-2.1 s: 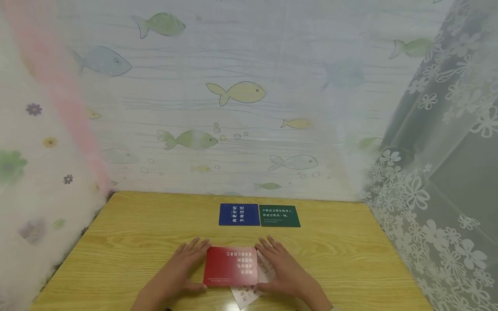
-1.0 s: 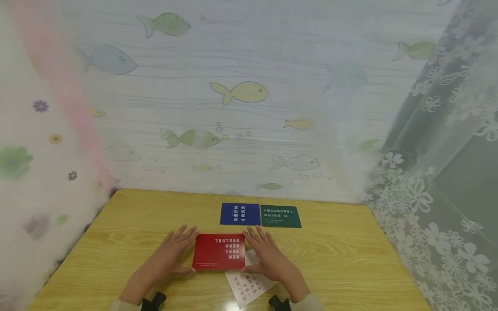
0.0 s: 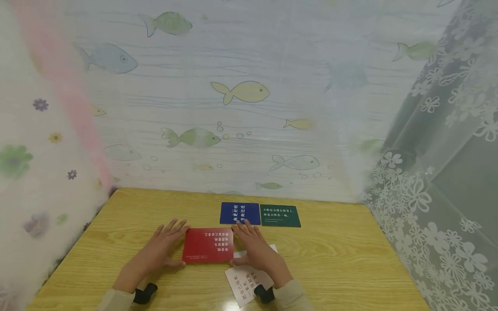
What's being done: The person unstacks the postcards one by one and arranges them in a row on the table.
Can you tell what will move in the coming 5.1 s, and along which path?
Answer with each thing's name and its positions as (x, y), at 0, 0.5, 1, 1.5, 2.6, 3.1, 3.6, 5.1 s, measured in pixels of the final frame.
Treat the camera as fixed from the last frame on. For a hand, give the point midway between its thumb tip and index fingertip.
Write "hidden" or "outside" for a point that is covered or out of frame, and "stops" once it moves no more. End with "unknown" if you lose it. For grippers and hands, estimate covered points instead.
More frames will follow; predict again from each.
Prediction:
red postcard: (208, 245) (204, 240) (201, 233) (200, 228) (199, 212) stops
left hand: (186, 244) (181, 239) (179, 233) (178, 227) (180, 212) (181, 211) (181, 212) (202, 228)

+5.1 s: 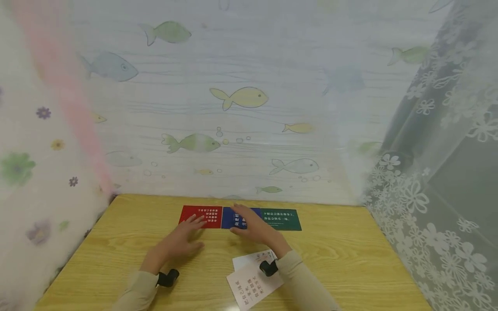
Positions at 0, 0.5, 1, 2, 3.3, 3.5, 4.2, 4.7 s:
pale pink postcard: (254, 284) (254, 284) (256, 281) (258, 290) (254, 295) (254, 295) (253, 290) (253, 287)
left hand: (203, 233) (225, 270) (237, 285) (230, 291) (233, 292) (232, 292) (232, 286) (231, 284)
right hand: (229, 219) (254, 248) (267, 268) (272, 286) (274, 292) (274, 292) (275, 288) (275, 284)

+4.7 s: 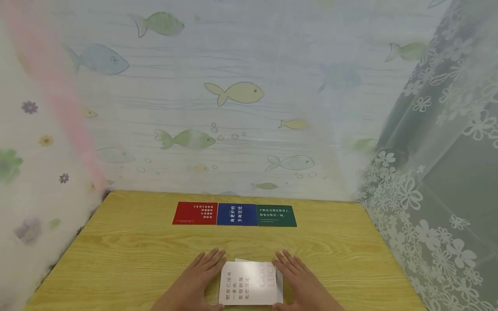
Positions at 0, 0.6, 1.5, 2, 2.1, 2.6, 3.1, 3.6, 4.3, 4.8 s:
pale pink postcard: (248, 283) (256, 279) (268, 275) (277, 272) (279, 271) (288, 267) (294, 261) (299, 251) (308, 230) (312, 221)
left hand: (226, 280) (231, 277) (245, 273) (253, 268) (254, 268) (265, 264) (271, 258) (277, 248) (290, 227) (293, 220)
right hand: (270, 280) (276, 279) (288, 276) (296, 273) (297, 273) (308, 268) (312, 262) (316, 253) (323, 232) (324, 222)

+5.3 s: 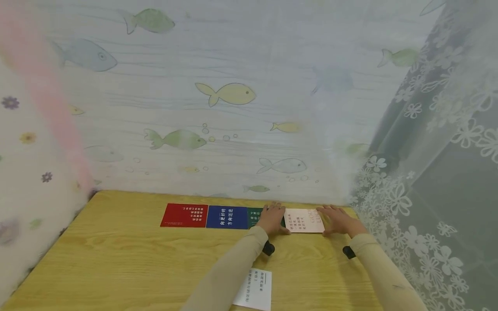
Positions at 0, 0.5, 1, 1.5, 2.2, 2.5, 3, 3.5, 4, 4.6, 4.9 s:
white postcard: (253, 289) (253, 289) (253, 289) (253, 289) (253, 289) (253, 289) (253, 289) (236, 296) (239, 297) (237, 300) (236, 301)
right hand: (318, 222) (319, 221) (318, 221) (304, 220) (278, 244) (269, 262) (266, 283) (266, 290) stops

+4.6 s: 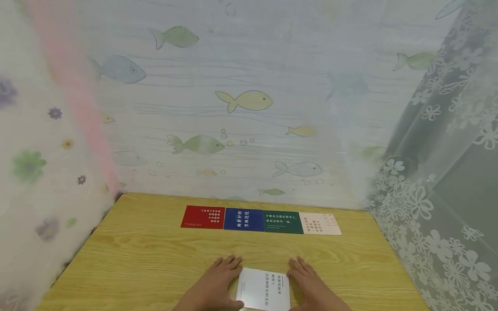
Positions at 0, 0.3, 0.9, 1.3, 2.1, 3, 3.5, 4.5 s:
white postcard: (263, 289) (263, 290) (262, 292) (262, 288) (252, 276) (237, 268) (230, 266) (217, 264)
left hand: (243, 286) (243, 287) (244, 287) (243, 284) (230, 275) (214, 268) (208, 266) (195, 264)
right hand: (282, 294) (282, 293) (279, 289) (277, 288) (272, 276) (258, 267) (252, 266) (241, 264)

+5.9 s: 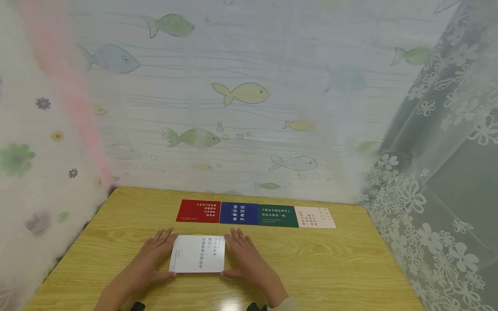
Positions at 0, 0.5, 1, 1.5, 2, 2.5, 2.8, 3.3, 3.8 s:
white postcard: (198, 253) (192, 247) (185, 243) (180, 237) (176, 230) (168, 221) (165, 215) (161, 211) (157, 209)
left hand: (176, 253) (170, 247) (164, 243) (159, 237) (156, 231) (149, 221) (146, 216) (142, 212) (138, 210)
right hand: (221, 254) (215, 248) (207, 243) unknown

